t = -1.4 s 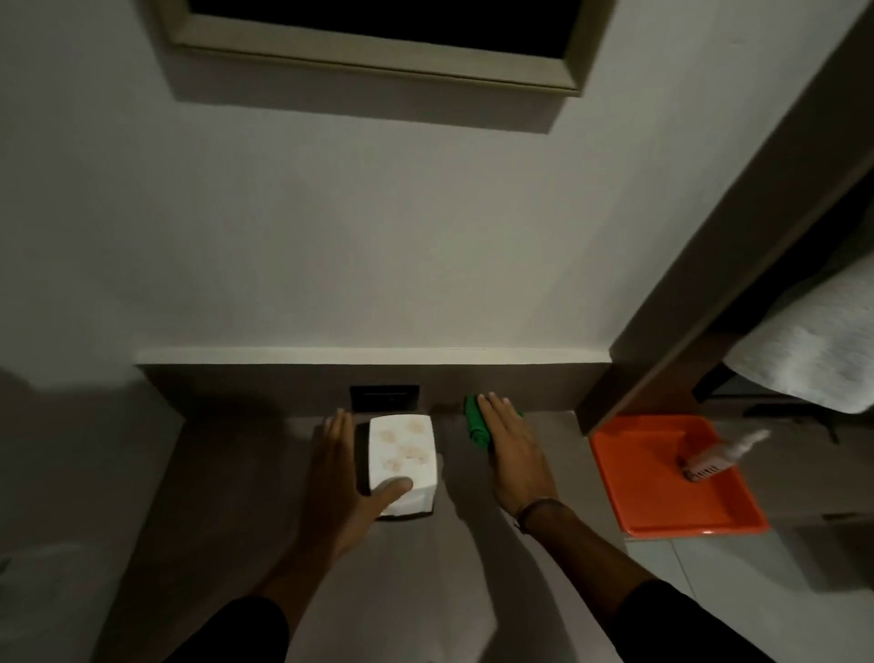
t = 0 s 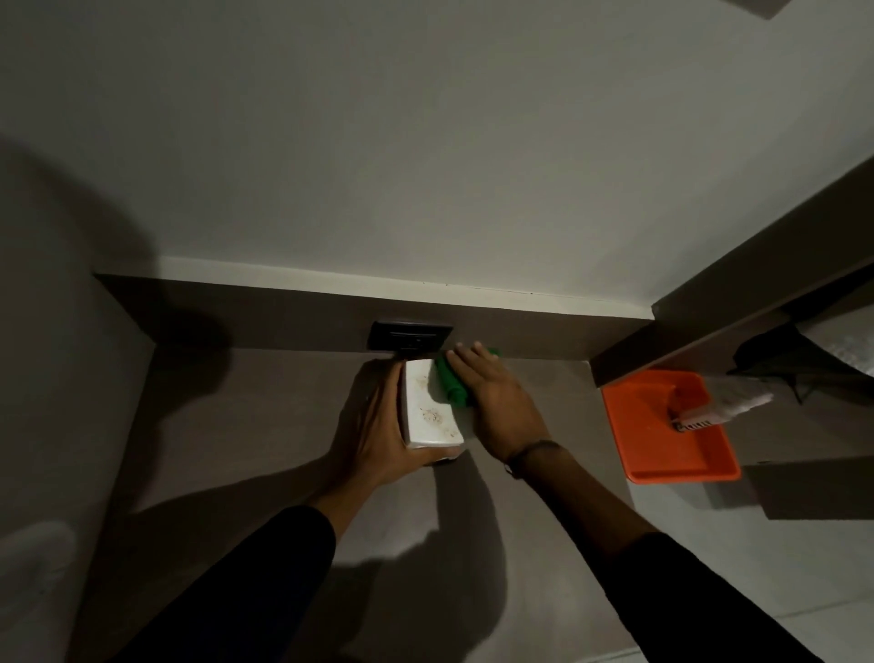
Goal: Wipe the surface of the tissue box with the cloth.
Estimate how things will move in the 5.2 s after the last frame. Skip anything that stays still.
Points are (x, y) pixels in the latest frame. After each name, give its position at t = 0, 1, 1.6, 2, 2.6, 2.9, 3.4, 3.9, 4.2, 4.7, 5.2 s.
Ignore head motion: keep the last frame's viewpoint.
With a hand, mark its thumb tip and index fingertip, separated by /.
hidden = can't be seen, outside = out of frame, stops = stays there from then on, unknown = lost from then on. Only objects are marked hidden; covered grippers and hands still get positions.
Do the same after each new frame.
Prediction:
green cloth: (455, 379) (472, 445) (456, 369) (430, 373) (456, 452) (476, 434) (467, 368) (528, 447) (530, 467) (496, 422) (492, 444)
left hand: (473, 450)/(423, 371) (438, 443)/(404, 367) (467, 427)/(413, 355) (457, 447)/(402, 381) (427, 419)/(381, 381) (458, 449)/(409, 379) (465, 456)/(415, 368) (487, 398)/(467, 354) (480, 408)/(476, 375) (480, 404)/(494, 379) (481, 406)/(495, 381)
right hand: (472, 393)/(453, 346) (496, 471)/(456, 422) (474, 379)/(448, 336) (448, 391)/(416, 345) (474, 488)/(443, 430) (500, 459)/(471, 402) (477, 389)/(466, 344) (532, 458)/(519, 433) (528, 454)/(528, 447) (485, 433)/(502, 409) (484, 444)/(497, 421)

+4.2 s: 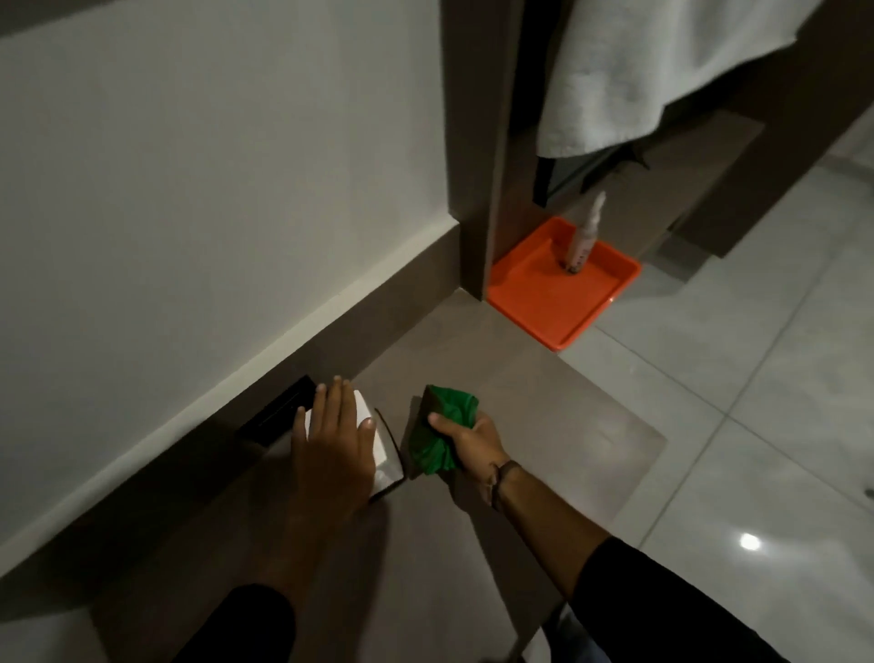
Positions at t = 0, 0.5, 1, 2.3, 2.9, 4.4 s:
green cloth: (444, 427) (393, 417) (401, 437) (410, 428) (397, 409) (412, 457)
left hand: (363, 422)/(348, 395) (360, 420)/(363, 386) (362, 421)/(364, 387) (366, 417)/(365, 385) (366, 416)/(365, 387) (363, 418)/(361, 380)
right hand: (432, 421)/(433, 412) (387, 435)/(391, 401) (392, 444)/(391, 416) (398, 426)/(415, 419) (389, 408)/(402, 397) (400, 456)/(411, 448)

